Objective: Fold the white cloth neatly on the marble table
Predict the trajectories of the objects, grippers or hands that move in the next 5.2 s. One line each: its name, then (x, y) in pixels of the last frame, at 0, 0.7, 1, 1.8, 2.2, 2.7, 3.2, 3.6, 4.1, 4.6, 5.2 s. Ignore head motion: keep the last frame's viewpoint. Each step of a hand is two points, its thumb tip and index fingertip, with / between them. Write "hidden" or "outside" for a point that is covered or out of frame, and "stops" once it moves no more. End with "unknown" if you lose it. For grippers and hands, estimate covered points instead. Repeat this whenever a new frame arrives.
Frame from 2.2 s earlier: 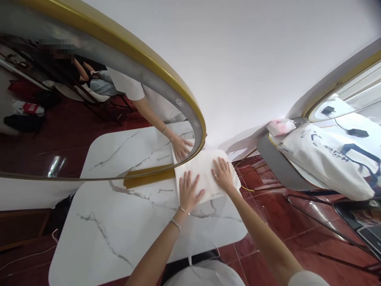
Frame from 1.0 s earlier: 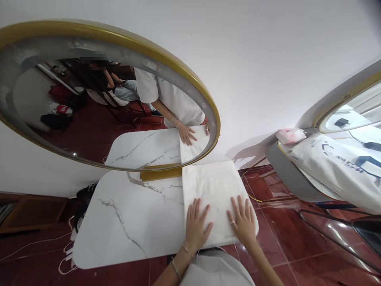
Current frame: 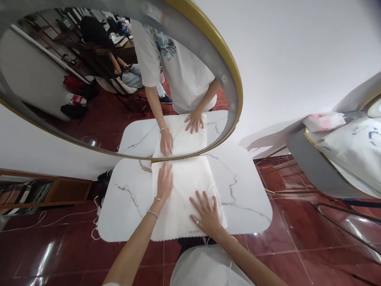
white cloth: (185, 196) (182, 198) (158, 203) (142, 199) (144, 182) (141, 188) (131, 198) (135, 209) (155, 203) (132, 208) (184, 199)
left hand: (174, 174)/(175, 163) (198, 176)/(199, 164) (175, 181)/(176, 168) (142, 175)/(139, 167) (142, 160)/(141, 155) (137, 174)/(134, 164) (123, 183)/(122, 175) (125, 220)/(119, 206) (143, 210)/(142, 196) (125, 215)/(117, 203) (168, 192)/(169, 184)
right hand: (192, 214)/(190, 198) (187, 233)/(183, 211) (159, 238)/(157, 216) (149, 183)/(149, 170) (144, 162)/(150, 155) (144, 169)/(149, 160) (130, 183)/(133, 177) (131, 236)/(127, 217) (149, 225)/(145, 209) (131, 227)/(125, 211) (181, 216)/(179, 203)

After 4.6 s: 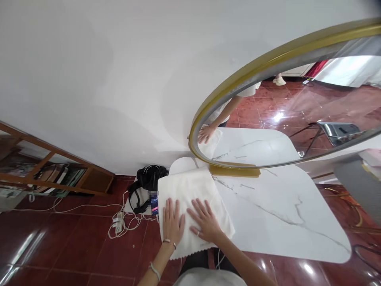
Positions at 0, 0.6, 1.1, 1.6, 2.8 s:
white cloth: (192, 208) (242, 208) (243, 204) (296, 206) (228, 139)
left hand: (181, 214)/(178, 200) (223, 198)/(223, 190) (225, 192)/(231, 185) (347, 186)/(361, 179) (189, 133)/(187, 129)
right hand: (191, 228)/(187, 210) (240, 227)/(238, 212) (234, 224)/(233, 214) (297, 195)/(285, 181) (215, 138)/(206, 127)

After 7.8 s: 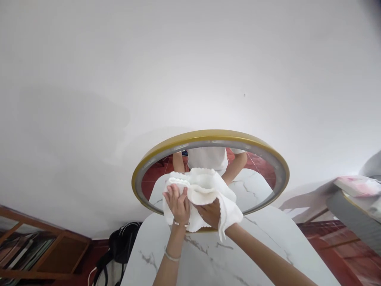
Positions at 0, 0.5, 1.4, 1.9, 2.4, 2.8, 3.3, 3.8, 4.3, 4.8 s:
white cloth: (204, 200) (282, 166) (242, 243) outside outside outside outside outside outside outside
left hand: (184, 196)/(187, 188) (284, 148)/(287, 147) (227, 261)/(239, 263) outside outside outside outside outside outside outside

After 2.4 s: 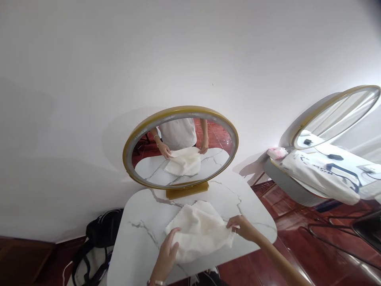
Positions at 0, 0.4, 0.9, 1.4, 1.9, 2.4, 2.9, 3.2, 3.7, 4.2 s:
white cloth: (198, 232) (199, 230) (209, 209) (215, 218) (212, 208) (209, 222) (233, 214) (235, 209) (242, 208) (254, 218)
left hand: (179, 242)/(180, 231) (170, 242)/(172, 244) (173, 221)/(169, 224) (193, 210)/(191, 219) (212, 188)/(210, 197) (193, 201)/(186, 206) (178, 215)/(172, 219) (190, 204)/(184, 207) (206, 217)/(205, 215) (212, 184)/(213, 184)
right hand: (238, 230)/(227, 231) (235, 228)/(231, 230) (244, 194)/(242, 197) (224, 238)/(221, 226) (213, 222)/(216, 201) (237, 203)/(235, 207) (262, 193)/(260, 194) (264, 182)/(265, 183) (282, 199)/(280, 203) (268, 179)/(262, 179)

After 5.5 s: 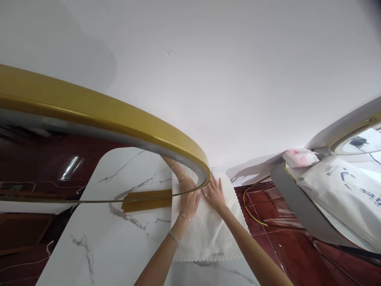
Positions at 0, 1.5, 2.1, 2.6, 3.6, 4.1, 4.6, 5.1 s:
white cloth: (205, 221) (213, 211) (217, 240) (211, 236) (165, 256) (152, 257) (110, 270) (98, 268)
right hand: (204, 189)/(204, 179) (221, 196)/(223, 185) (230, 246)/(235, 228) (223, 244)/(229, 228) (177, 276)/(174, 254) (163, 277)/(162, 255) outside/(116, 269) (115, 239)/(114, 223)

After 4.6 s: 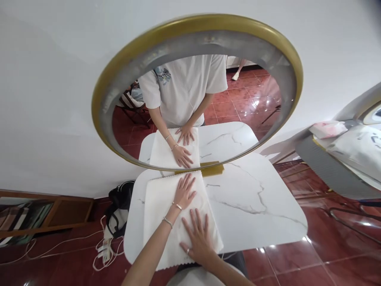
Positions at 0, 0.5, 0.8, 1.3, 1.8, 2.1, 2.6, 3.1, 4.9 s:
white cloth: (177, 220) (166, 219) (166, 207) (161, 203) (169, 219) (170, 199) (162, 211) (165, 231) (175, 227)
left hand: (195, 191)/(196, 178) (168, 194)/(166, 182) (168, 182)/(167, 172) (152, 178)/(148, 172) (160, 197)/(155, 186) (160, 177)/(156, 169) (143, 211)/(137, 202) (144, 237)/(138, 223) (144, 221)/(175, 216)
right hand: (182, 242)/(183, 218) (172, 200)/(172, 187) (170, 183)/(171, 173) (164, 177)/(165, 171) (172, 215)/(168, 201) (164, 181)/(164, 171) (149, 201)/(147, 194) (153, 260)/(146, 237) (208, 209)/(197, 196)

